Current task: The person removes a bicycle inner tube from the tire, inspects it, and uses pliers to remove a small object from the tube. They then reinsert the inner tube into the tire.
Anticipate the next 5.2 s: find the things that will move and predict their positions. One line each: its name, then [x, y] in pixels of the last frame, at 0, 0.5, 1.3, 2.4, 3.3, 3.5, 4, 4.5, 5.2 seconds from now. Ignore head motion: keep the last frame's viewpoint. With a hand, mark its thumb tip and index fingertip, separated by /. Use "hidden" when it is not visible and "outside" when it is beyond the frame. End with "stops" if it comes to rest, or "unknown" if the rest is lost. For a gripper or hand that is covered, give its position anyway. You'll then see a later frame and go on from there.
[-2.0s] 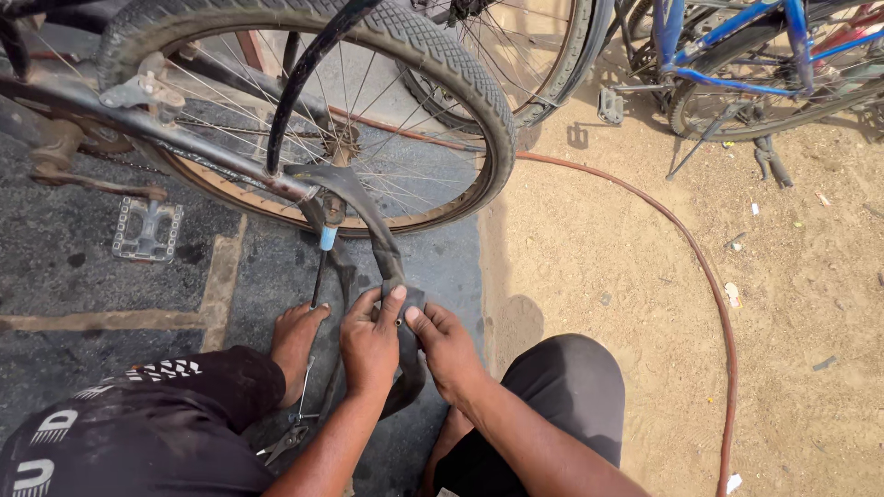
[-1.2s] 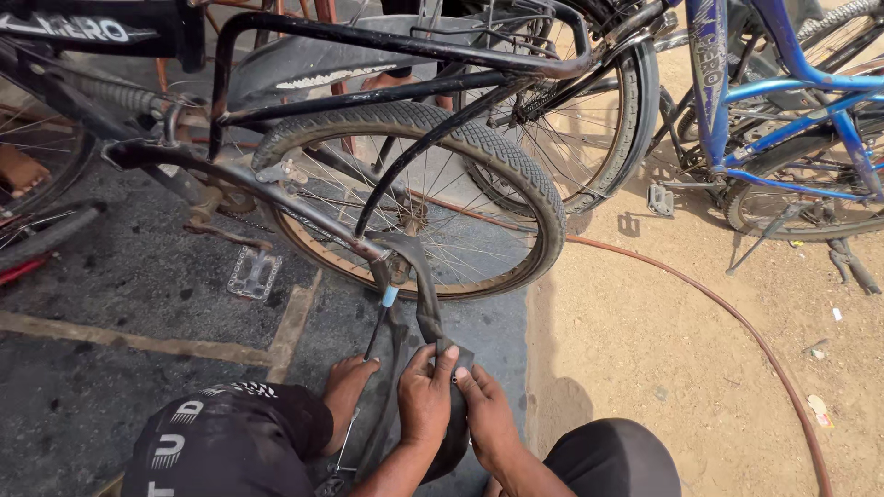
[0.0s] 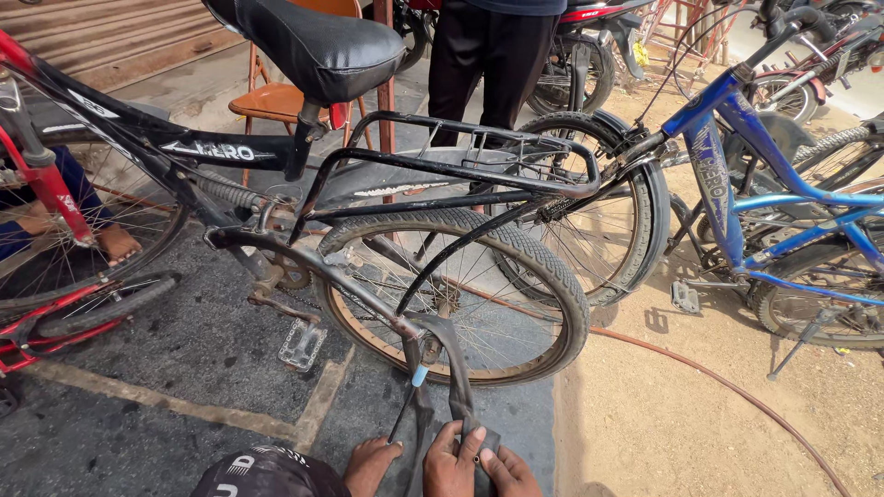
black rubber inner tube: [470, 428] [484, 442] [481, 438] [492, 468] [483, 459] [487, 476] [520, 460] [489, 462] [484, 463]
left hand: [480, 427]/[475, 430] [485, 438]/[486, 446] [488, 443]/[494, 455] [508, 476]/[510, 484] [493, 451]/[500, 476] [492, 448]/[497, 476] [493, 484]/outside outside/[476, 461] outside
right hand: [487, 451]/[475, 446] [509, 436]/[513, 441] [498, 462]/[498, 445] [508, 451]/[514, 454] [490, 468]/[499, 461] [505, 452]/[511, 452] [535, 423]/[532, 402] [531, 486]/[541, 477] outside

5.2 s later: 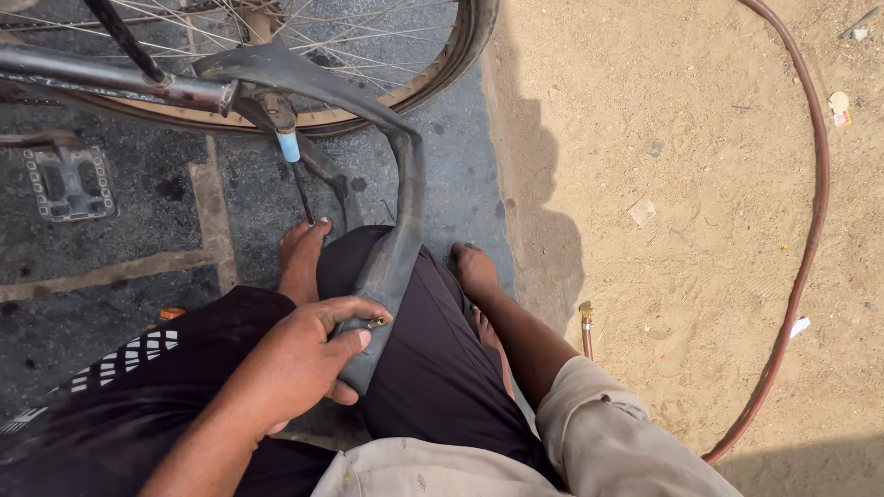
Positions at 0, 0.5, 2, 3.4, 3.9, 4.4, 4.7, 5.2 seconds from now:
black rubber inner tube: [394, 262] [440, 262] [377, 249] [458, 236] [470, 261] [459, 268] [464, 285] [465, 288]
left hand: [373, 335]/[385, 327] [436, 314]/[446, 296] [357, 315]/[372, 303] [462, 346]/[474, 332] [475, 350]/[487, 336] [471, 351]/[473, 339] [469, 354]/[469, 337] [469, 353]/[467, 331]
right hand: [454, 257]/[454, 254] [449, 313]/[451, 301] [470, 256]/[469, 244] [518, 285]/[513, 271] [496, 300]/[514, 280] [468, 335]/[484, 273] [462, 352]/[472, 295] [474, 385]/[475, 301]

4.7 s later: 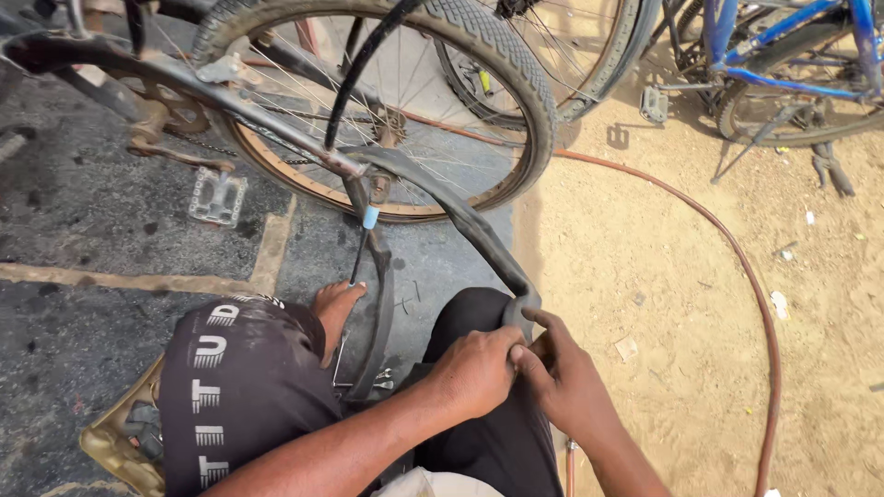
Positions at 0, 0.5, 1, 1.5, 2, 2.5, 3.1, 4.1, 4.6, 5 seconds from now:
left hand: [516, 357]/[516, 347] [516, 357]/[516, 341] [516, 341]/[517, 345] [512, 327]/[512, 337] [510, 319]/[506, 327] [513, 314]/[510, 320] [505, 340]/[513, 314] [513, 345]/[517, 320] stops
right hand: [513, 352]/[521, 316] [523, 374]/[533, 308] [538, 366]/[557, 299] [517, 381]/[557, 318] [524, 398]/[558, 337] [505, 375]/[540, 316] [515, 325]/[529, 325] [529, 337]/[538, 336] [521, 331]/[530, 339] [521, 335]/[533, 341]

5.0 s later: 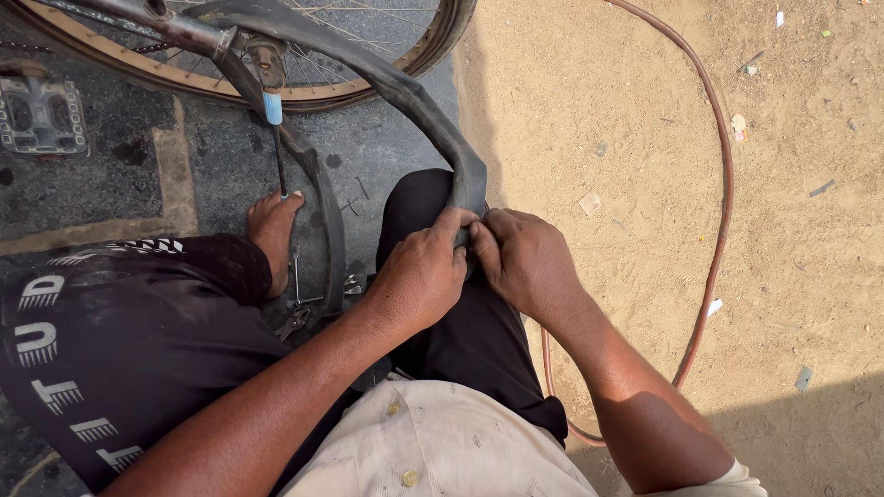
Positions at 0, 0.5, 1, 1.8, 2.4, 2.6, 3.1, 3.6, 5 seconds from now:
black rubber inner tube: [468, 186] [455, 183] [400, 194] [461, 263] [396, 261] stops
left hand: [463, 251]/[465, 221] [447, 241]/[450, 210] [367, 223]/[380, 190] [54, 276]/[29, 236] [278, 210]/[273, 214] [279, 212]/[278, 210] [280, 214]/[283, 205] [282, 215]/[284, 204] [240, 271]/[235, 264]
right hand: [472, 234]/[487, 238] [459, 238]/[469, 226] [514, 245]/[520, 247] [522, 227]/[515, 224] [470, 203]/[480, 196] [401, 222]/[400, 207] [301, 312]/[274, 288] [304, 306]/[280, 284] [288, 308]/[266, 288]

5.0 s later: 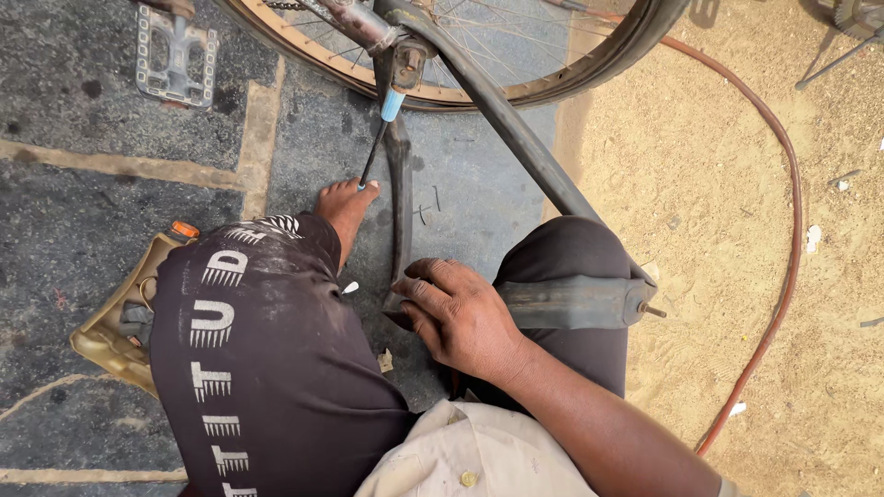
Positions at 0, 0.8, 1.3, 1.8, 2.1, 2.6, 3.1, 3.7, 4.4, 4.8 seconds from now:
black rubber inner tube: [580, 301] [620, 271] [556, 261] [521, 273] [547, 280] [553, 290] stops
silver slip-joint pliers: hidden [525, 278] [494, 254] [476, 263] [463, 246] [478, 327] [480, 310] [509, 343] [531, 322] [534, 316]
small open-ended wrench: hidden [668, 278] [531, 188] [544, 219] [609, 229] [590, 270] [578, 274] [548, 270] stops
left hand: [325, 244]/[319, 235] [548, 291]/[540, 265] [514, 286]/[489, 258] [489, 300]/[468, 272] [485, 272]/[466, 242] [485, 350]/[493, 352] [473, 338]/[431, 367] [501, 377]/[486, 380] [519, 323]/[501, 355] [523, 313]/[497, 345]
right hand: [409, 311]/[397, 286] [679, 280]/[661, 263] [545, 199]/[559, 208] [559, 219]/[543, 234] [625, 239]/[606, 235] [631, 271]/[608, 248] [611, 282]/[605, 273] [569, 275]/[571, 271] [568, 274]/[564, 269] [566, 275]/[566, 263]

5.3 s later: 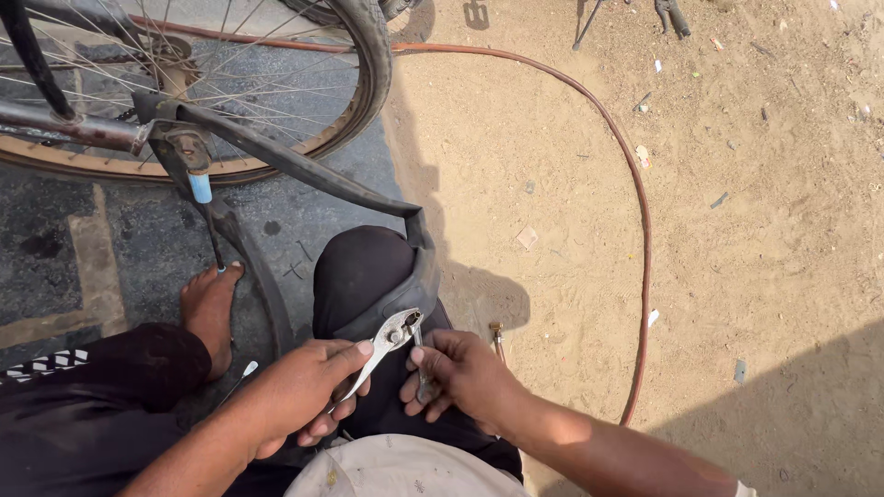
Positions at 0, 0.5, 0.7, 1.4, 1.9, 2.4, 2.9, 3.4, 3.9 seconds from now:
small open-ended wrench: [420, 356] [465, 320] [453, 262] [434, 314] [421, 350] [465, 285] [406, 293] [408, 289] [394, 374]
right hand: [411, 350]/[410, 370] [498, 340]/[472, 328] [474, 261]/[469, 258] [374, 295]/[374, 294] [420, 348]/[418, 379] [488, 291]/[471, 283] [401, 275]/[397, 270] [400, 274]/[407, 267] [401, 374]/[388, 399]

